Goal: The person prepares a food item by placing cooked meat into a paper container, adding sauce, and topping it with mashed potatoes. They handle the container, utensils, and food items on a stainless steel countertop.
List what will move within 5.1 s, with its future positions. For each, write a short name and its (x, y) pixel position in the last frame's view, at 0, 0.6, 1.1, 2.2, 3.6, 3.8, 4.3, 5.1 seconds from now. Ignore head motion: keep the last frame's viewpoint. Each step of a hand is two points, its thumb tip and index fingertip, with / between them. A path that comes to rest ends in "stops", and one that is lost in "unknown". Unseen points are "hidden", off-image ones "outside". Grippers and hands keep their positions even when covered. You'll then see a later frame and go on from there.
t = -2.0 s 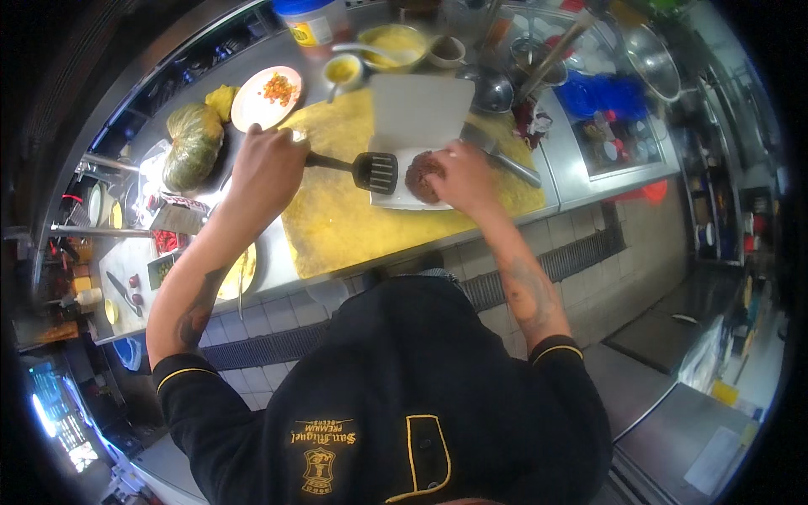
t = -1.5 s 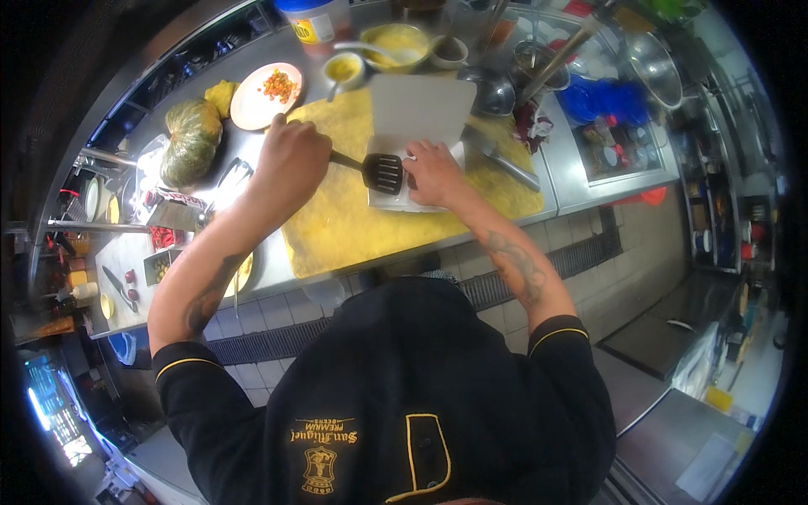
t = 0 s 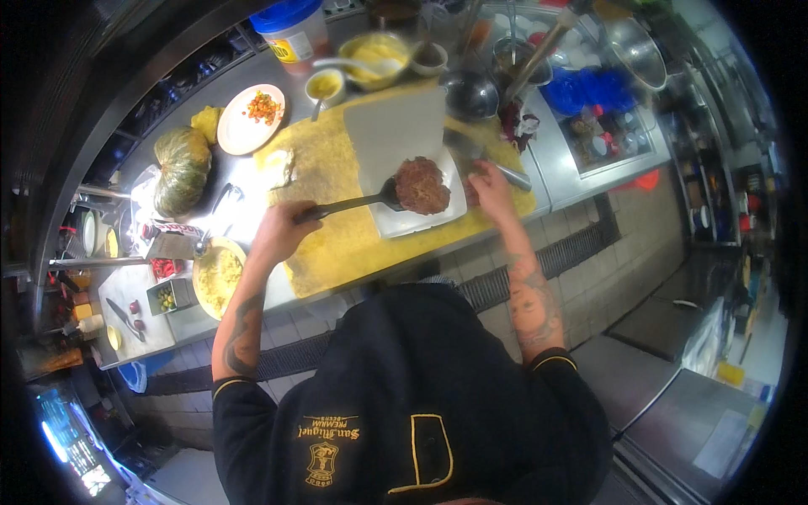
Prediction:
black slotted spatula: (359, 202) (291, 244) (283, 248) hidden hidden hidden hidden hidden
cooked meat patty: (422, 186) (321, 193) (316, 197) (338, 204) stops
white paper takeout box: (405, 164) (407, 161) (388, 157) stops
left hand: (316, 223)/(313, 207) (280, 281)/(267, 270) (280, 278)/(262, 259) unknown
right hand: (467, 176)/(472, 163) (460, 185)/(464, 167) (601, 47)/(610, 23) unknown

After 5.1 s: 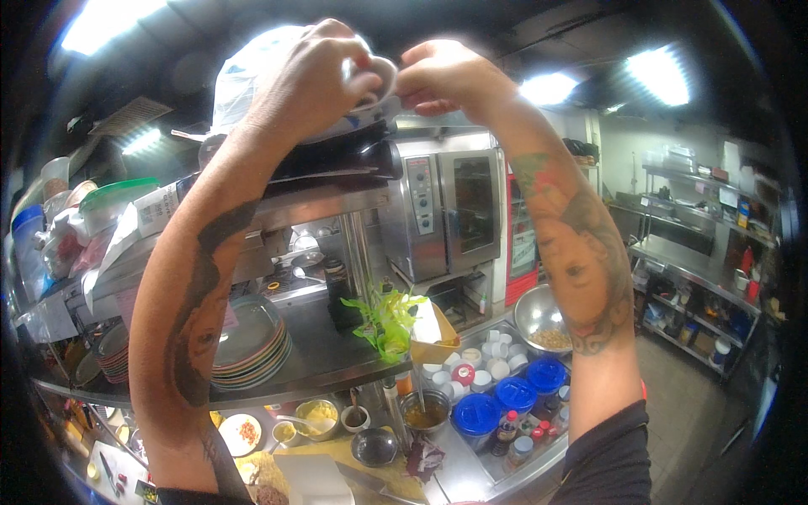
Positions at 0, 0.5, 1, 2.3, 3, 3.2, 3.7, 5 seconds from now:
left hand: (370, 75)/(361, 65) (376, 82)/(369, 69) (375, 81)/(370, 68) (340, 60)/(338, 49) (341, 38)/(336, 39) (344, 34)/(342, 33) (365, 60)/(354, 46) (520, 393)/(521, 392)
right hand: (389, 89)/(391, 80) (386, 83)/(393, 84) (390, 92)/(398, 61) (386, 57)/(389, 31) (347, 39)/(355, 13) (345, 40)/(352, 13) (368, 47)/(372, 13) (585, 503)/(594, 482)

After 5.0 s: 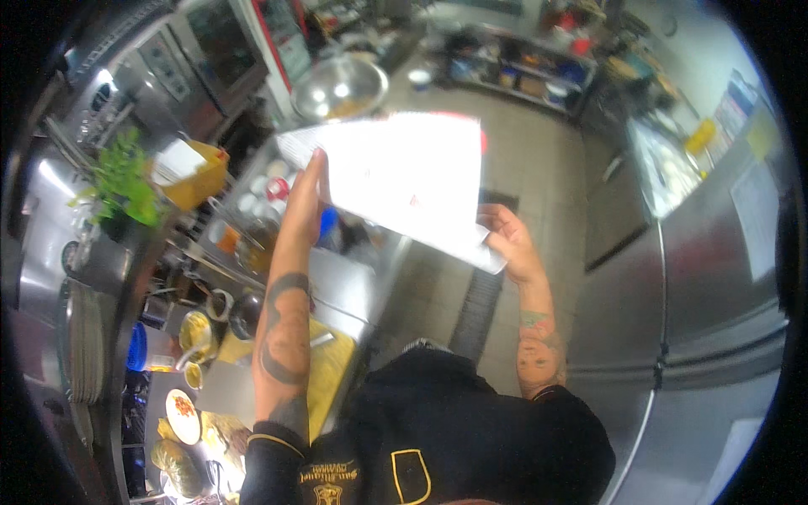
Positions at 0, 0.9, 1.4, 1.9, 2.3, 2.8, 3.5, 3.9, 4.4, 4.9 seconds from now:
newsprint-patterned food wrapping paper: (404, 183) (480, 335) (491, 375) (508, 409) (540, 405) (480, 406) (490, 406) (496, 409) (503, 409) (521, 428)
left hand: (317, 154)/(325, 157) (416, 336)/(377, 336) (435, 418)/(405, 412) (458, 456)/(431, 448) (509, 408)/(491, 392) (467, 434)/(446, 425) (467, 441)/(453, 444) (446, 450)/(436, 444) (439, 453)/(424, 441) (466, 436)/(453, 424)
right hand: (480, 237)/(473, 210) (518, 322)/(509, 315) (518, 331)/(504, 298) (543, 359)/(529, 346) (555, 390)/(534, 364) (493, 367)/(476, 358) (493, 366)/(483, 369) (506, 364)/(493, 363) (513, 363)/(489, 345) (478, 432)/(456, 416)

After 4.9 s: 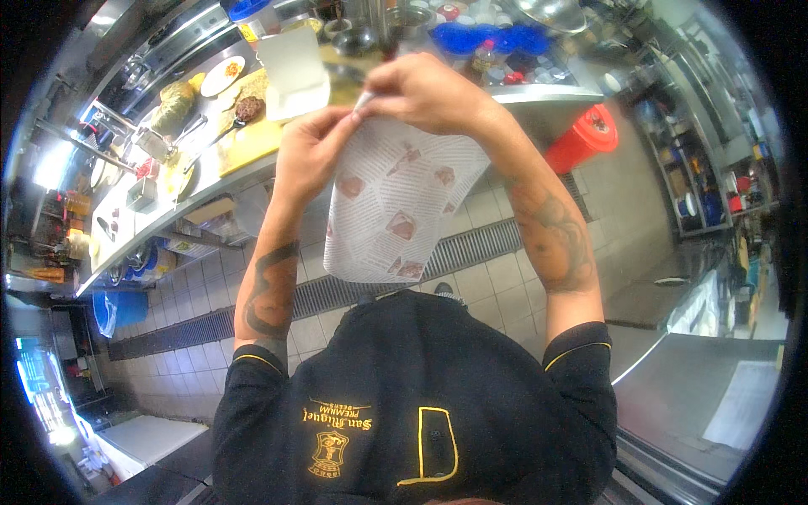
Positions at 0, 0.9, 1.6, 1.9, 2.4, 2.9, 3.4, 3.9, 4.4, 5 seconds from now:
newsprint-patterned food wrapping paper: (394, 196) (334, 169) (150, 270) (134, 313) (131, 267) (147, 257) (205, 249) (357, 149) (381, 108) (428, 77)
large steel chef's knife: (350, 73) (350, 73) (350, 73) (350, 73) (350, 73) (350, 73) (353, 78) (464, 115) (478, 74) (509, 62)
left hand: (357, 120)/(362, 114) (303, 239)/(321, 216) (167, 290)/(152, 295) (145, 330)/(150, 330) (128, 286)/(133, 283) (140, 271)/(142, 267) (196, 269)/(197, 266) (329, 177)/(329, 173) (360, 127)/(355, 127) (393, 72)/(379, 70)
right hand: (368, 110)/(372, 91) (367, 113)/(366, 112) (169, 267)/(173, 260) (154, 276)/(161, 279) (165, 259)/(170, 258) (321, 149)/(327, 150) (387, 106)/(390, 97) (496, 169)/(499, 159) (499, 126)/(500, 126) (519, 114)/(519, 118)

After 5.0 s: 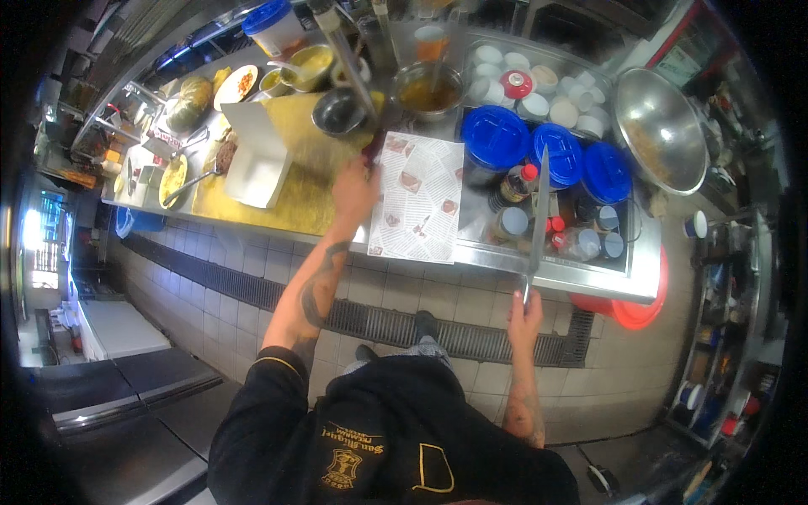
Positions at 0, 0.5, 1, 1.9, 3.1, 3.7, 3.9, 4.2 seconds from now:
large steel chef's knife: (538, 227) (520, 239) (360, 197) (261, 328) (462, 333) (451, 325) (451, 311) (451, 292)
maroon and white cloth: (372, 149) (361, 150) (319, 221) (289, 333) (308, 169) stops
left hand: (380, 172)/(368, 160) (351, 134)/(343, 137) (284, 211)/(306, 195) (279, 319)/(290, 311) (441, 225)/(443, 192) (447, 229)/(448, 195) stops
right hand: (515, 294)/(516, 293) (502, 315)/(506, 312) (389, 276)/(401, 257) (311, 351)/(300, 363) (448, 386)/(462, 379) (440, 379)/(455, 371) (439, 363)/(455, 356) (438, 339)/(453, 332)

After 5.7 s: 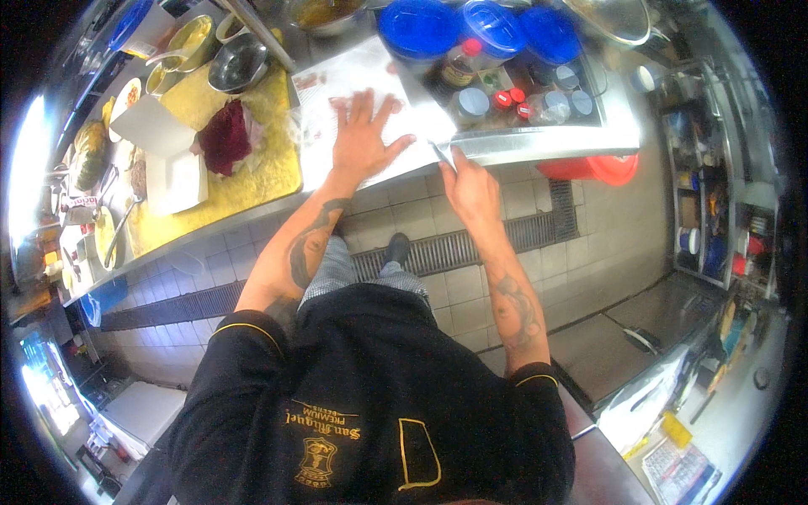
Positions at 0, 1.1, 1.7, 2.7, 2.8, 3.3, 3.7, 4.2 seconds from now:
newsprint-patterned food wrapping paper: (362, 116) (350, 119) (317, 79) (163, 206) (149, 212) (61, 282) (155, 234) (263, 189)
large steel chef's knife: (431, 136) (448, 60) (450, 66) (462, 102) (451, 101) (447, 69) (452, 67) (445, 82)
left hand: (412, 139)/(389, 95) (397, 174)/(392, 148) (272, 96)/(270, 85) (136, 218)/(139, 212) (125, 221)/(126, 215) (85, 240)/(82, 228) (179, 216)/(170, 203) (181, 174)/(181, 161)
right hand: (444, 165)/(454, 151) (463, 109)/(478, 103) (459, 116)/(471, 115) (475, 148)/(482, 145) (465, 148)/(472, 145) (459, 121)/(474, 121) (452, 112)/(469, 113) (380, 152)/(363, 137)

